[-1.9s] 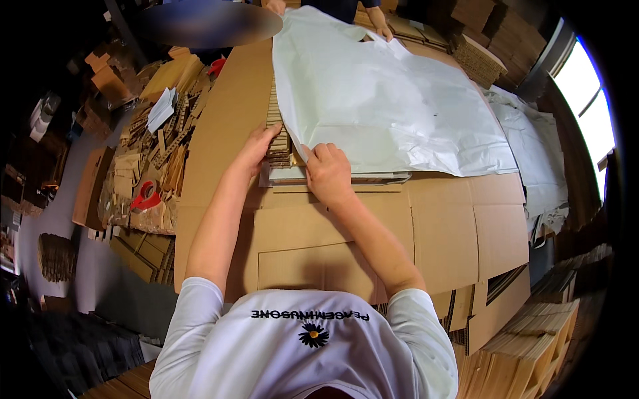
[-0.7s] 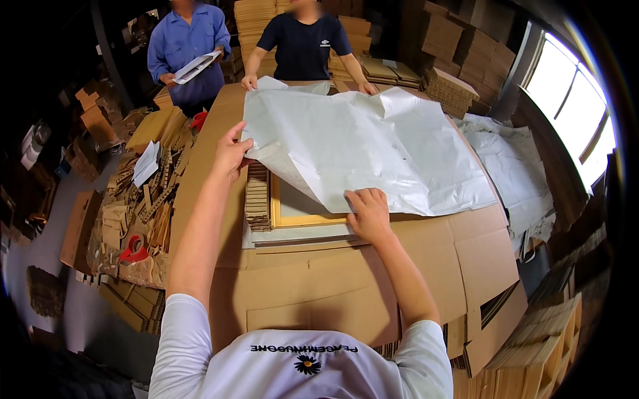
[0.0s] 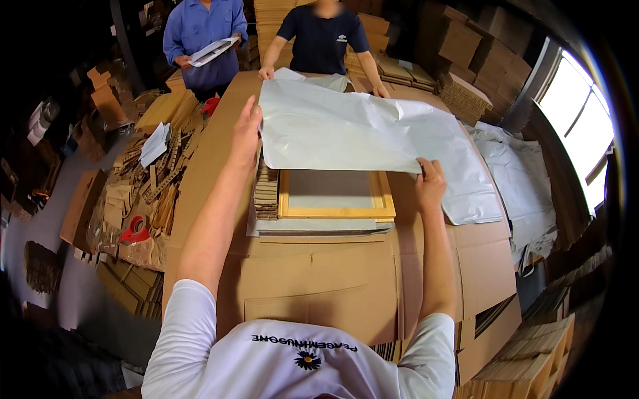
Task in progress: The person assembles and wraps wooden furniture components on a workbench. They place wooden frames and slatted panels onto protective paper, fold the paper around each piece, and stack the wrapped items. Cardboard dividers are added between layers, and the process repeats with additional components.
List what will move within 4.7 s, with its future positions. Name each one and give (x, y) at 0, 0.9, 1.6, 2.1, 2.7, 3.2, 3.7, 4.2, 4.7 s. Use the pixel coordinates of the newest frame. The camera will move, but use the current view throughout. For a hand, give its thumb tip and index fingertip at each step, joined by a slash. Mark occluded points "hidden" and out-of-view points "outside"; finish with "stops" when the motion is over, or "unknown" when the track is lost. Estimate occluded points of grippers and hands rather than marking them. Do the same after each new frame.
white wrapping sheet: (374, 135) (373, 155) (372, 154) (377, 159) (392, 163) (400, 178) stops
left hand: (266, 114)/(261, 101) (278, 164)/(265, 145) (284, 168)/(265, 145) (281, 167)/(264, 145) (292, 185)/(282, 160) (308, 275)/(308, 253) (284, 297)/(279, 259) (289, 301)/(286, 266) (292, 300)/(291, 264)
right hand: (423, 177)/(419, 162) (392, 212)/(391, 186) (286, 174)/(289, 159) (285, 189)/(286, 173) (342, 203)/(350, 190) (314, 294)/(312, 291) (307, 313)/(306, 311) (319, 313)/(319, 311) (324, 314)/(324, 310)

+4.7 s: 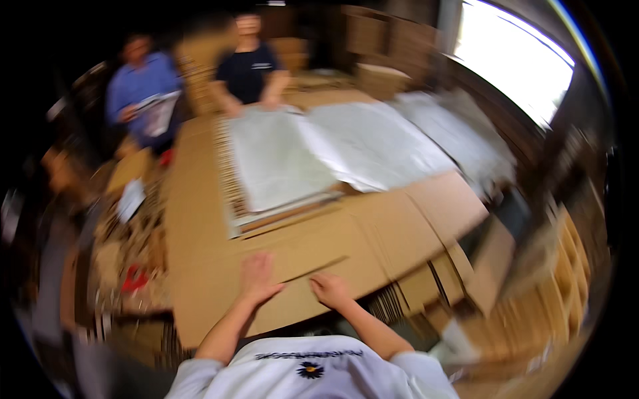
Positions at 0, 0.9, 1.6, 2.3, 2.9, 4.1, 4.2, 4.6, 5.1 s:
white wrapping sheet: (324, 150) (324, 150) (324, 150) (324, 150) (322, 157) (307, 150) (307, 150) (304, 151) (298, 152)
left hand: (279, 287)/(264, 257) (274, 286)/(258, 255) (274, 286)/(258, 256) (277, 286)/(259, 257) (302, 196)/(297, 186) (294, 265)/(289, 254) (296, 264)/(291, 253) (238, 199)/(221, 180) (229, 187)/(216, 173)
right hand: (309, 283)/(308, 280) (381, 348)/(384, 352) (369, 339)/(370, 339) (364, 338)/(364, 339) (332, 369)/(331, 371) (365, 266)/(364, 272) (354, 237)/(353, 243) (346, 180)/(337, 191) (248, 198)/(243, 188)

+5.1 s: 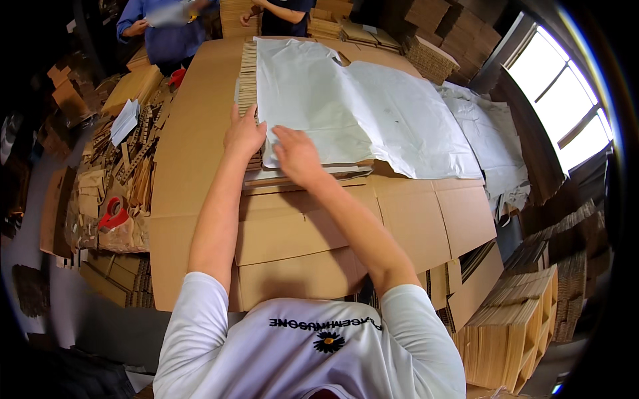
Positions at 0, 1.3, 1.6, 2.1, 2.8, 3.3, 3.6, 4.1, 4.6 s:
white wrapping sheet: (354, 112) (375, 116) (372, 118) (380, 119) (399, 123) stops
left hand: (262, 125)/(252, 104) (250, 123)/(242, 104) (246, 124)/(239, 105) (241, 121)/(234, 104) (302, 172)/(307, 162) (299, 167)/(301, 148) (301, 166)/(303, 151) (300, 172)/(298, 153) (306, 157)/(301, 141)
right hand: (283, 147)/(280, 132) (387, 156)/(383, 165) (383, 155)/(380, 163) (379, 155)/(372, 161) (367, 168)/(363, 170) (366, 159)/(364, 161) (360, 161)/(359, 163) (366, 163)/(369, 160) (387, 83)/(369, 87)

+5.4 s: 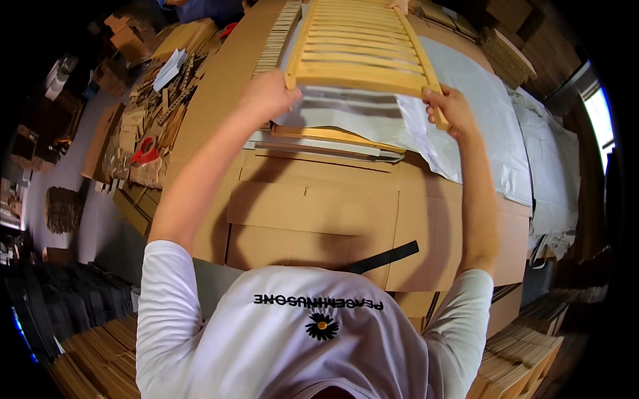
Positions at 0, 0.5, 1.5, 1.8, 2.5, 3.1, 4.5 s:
white wrapping sheet: (439, 110) (439, 110) (439, 110) (439, 110) (439, 110) (295, 47) (255, 71)
wooden panel with crosswise slats: (357, 45) (338, 71) (343, 50) (357, 50) (357, 50) (357, 50) hidden
wooden panel with crosswise slats: outside outside outside outside outside outside (331, 36)
left hand: (294, 91)/(286, 97) (279, 100)/(258, 72) (270, 138)/(254, 130) (217, 103)/(211, 90) (205, 76)/(207, 72) (202, 86)/(204, 82) (181, 97)/(189, 90)
right hand: (423, 90)/(420, 90) (396, 128)/(404, 115) (394, 124)/(407, 109) (427, 86)/(440, 85) (507, 122)/(503, 125) (338, 77)/(336, 75) (412, 109)/(406, 93)

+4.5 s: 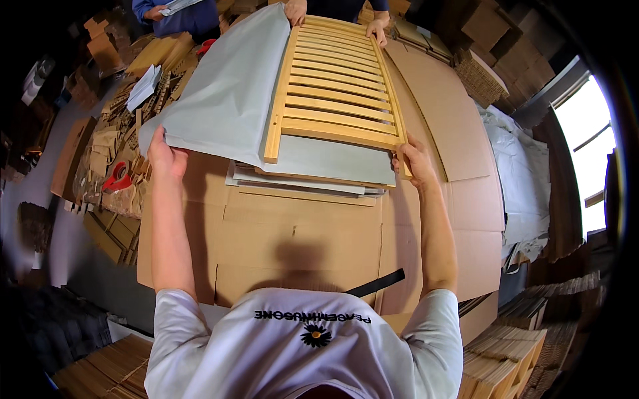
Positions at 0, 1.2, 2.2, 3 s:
white wrapping sheet: (245, 105) hidden (364, 111) (322, 111)
open wooden frame with crossbar: hidden outside (525, 346) (346, 81)
left hand: (161, 124)/(169, 117) (354, 142)/(347, 108) (387, 191)/(392, 174) (248, 127)/(244, 109)
right hand: (399, 148)/(393, 131) outside (503, 389)/(504, 387) (402, 120)/(405, 121)

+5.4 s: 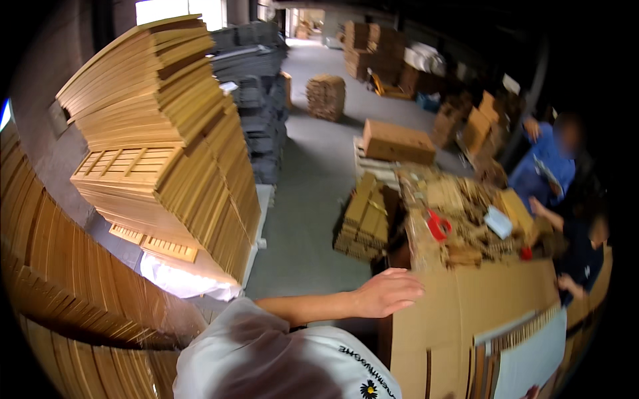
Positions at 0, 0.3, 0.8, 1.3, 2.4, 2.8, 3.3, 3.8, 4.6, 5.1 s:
wooden shelf with lengthwise slats: (130, 48) (130, 48) (102, 52) (176, 46) (540, 389) hidden hidden (547, 367) (535, 359) (520, 369)
left hand: (406, 298)/(416, 289) (194, 115)/(194, 107) (95, 55)/(111, 65) (134, 79)/(143, 65) (514, 366)/(515, 365) (519, 377)/(520, 373) unknown
right hand: (539, 370)/(543, 361) (297, 68)/(280, 56) (161, 25)/(154, 25) (242, 52)/(252, 35) unknown

